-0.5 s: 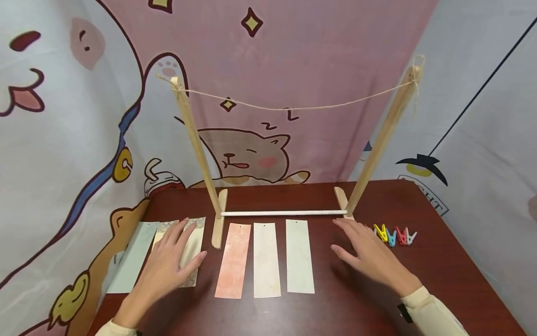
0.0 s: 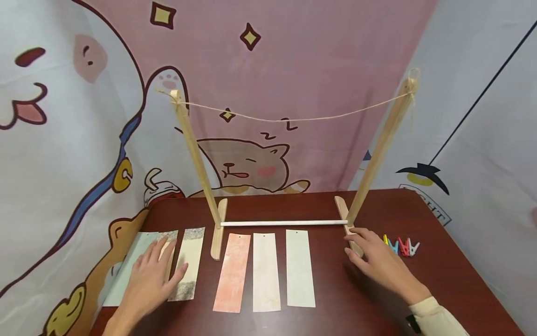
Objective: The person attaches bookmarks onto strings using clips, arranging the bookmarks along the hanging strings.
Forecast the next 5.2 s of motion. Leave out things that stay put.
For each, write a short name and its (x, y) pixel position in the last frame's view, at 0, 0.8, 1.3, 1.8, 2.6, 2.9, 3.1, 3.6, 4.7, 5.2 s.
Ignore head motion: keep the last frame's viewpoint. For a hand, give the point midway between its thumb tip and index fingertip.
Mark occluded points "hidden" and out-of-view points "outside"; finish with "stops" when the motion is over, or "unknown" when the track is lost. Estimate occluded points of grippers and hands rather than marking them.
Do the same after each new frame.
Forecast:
sage green bookmark: (128, 266) (128, 266) (138, 256) (140, 255) (135, 261) (134, 265) (133, 263) (137, 257) (153, 236) (160, 232)
red clothespin: hidden (365, 244) (365, 244) (365, 244) (368, 247) (370, 245) (372, 244) (376, 242) (371, 227) (368, 217)
left hand: (187, 254) (152, 256) (142, 264) (138, 273) (122, 280) (120, 277) (121, 274) (122, 267) (140, 249) (147, 243)
right hand: (351, 245) (372, 246) (371, 248) (375, 245) (374, 250) (375, 249) (375, 246) (377, 244) (375, 230) (374, 217)

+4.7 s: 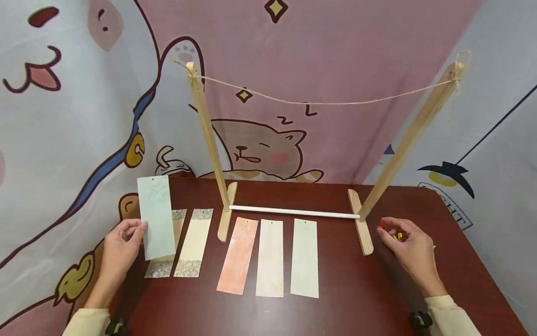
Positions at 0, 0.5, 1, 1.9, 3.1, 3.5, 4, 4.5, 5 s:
sage green bookmark: (157, 217) (163, 213) (171, 210) (197, 202) (207, 185) (211, 179) (216, 169) (219, 159) (223, 149)
red clothespin: (383, 225) (382, 215) (360, 213) (336, 202) (292, 173) (278, 158) (269, 141) (248, 121) (238, 98)
left hand: (150, 226) (156, 222) (164, 219) (189, 211) (199, 194) (204, 187) (208, 177) (211, 167) (217, 158)
right hand: (387, 228) (388, 216) (371, 210) (346, 197) (302, 166) (288, 152) (281, 133) (259, 110) (248, 89)

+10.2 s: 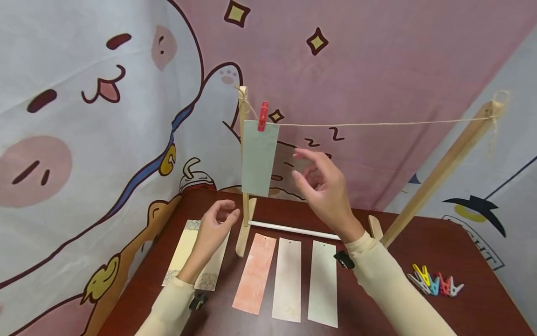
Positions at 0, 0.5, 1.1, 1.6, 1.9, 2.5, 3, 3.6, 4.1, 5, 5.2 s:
yellow bookmark with patterned ends: (182, 250) (182, 250) (182, 250) (182, 250) (182, 250) (182, 250) (182, 250) (182, 250) (182, 250) (202, 245) (207, 242)
left hand: (244, 209) (237, 216) (225, 224) (221, 232) (217, 233) (203, 243) (196, 247) (192, 253) (187, 259) (177, 257) (176, 255)
right hand: (301, 163) (308, 178) (317, 191) (327, 201) (333, 206) (348, 216) (360, 225) (373, 233) (387, 240) (406, 257) (409, 259)

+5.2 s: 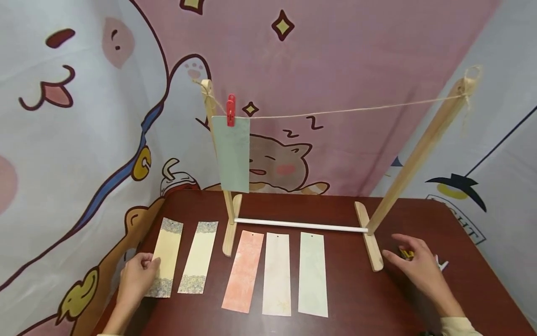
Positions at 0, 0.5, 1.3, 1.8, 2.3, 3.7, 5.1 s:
yellow bookmark with patterned ends: (165, 257) (166, 255) (167, 261) (174, 256) (177, 258) (176, 256) (194, 247)
yellow clothespin: (407, 253) (407, 253) (403, 253) (408, 252) (406, 251) (404, 253) (384, 237)
left hand: (159, 261) (159, 259) (164, 262) (170, 256) (173, 258) (180, 256) (199, 244)
right hand: (394, 244) (410, 244) (412, 253) (412, 250) (408, 251) (407, 253) (391, 223)

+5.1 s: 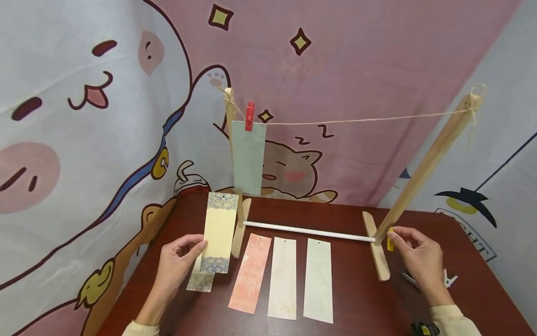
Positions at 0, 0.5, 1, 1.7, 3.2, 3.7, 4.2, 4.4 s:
yellow bookmark with patterned ends: (219, 232) (226, 226) (238, 224) (250, 213) (266, 201) (269, 196) (273, 192) (275, 189)
yellow clothespin: (391, 240) (381, 230) (363, 224) (343, 202) (319, 168) (313, 157) (307, 149) (304, 143)
left hand: (211, 242) (218, 235) (229, 233) (240, 223) (257, 209) (260, 205) (264, 201) (265, 198)
right hand: (398, 232) (387, 223) (372, 218) (352, 195) (329, 159) (323, 149) (317, 138) (315, 132)

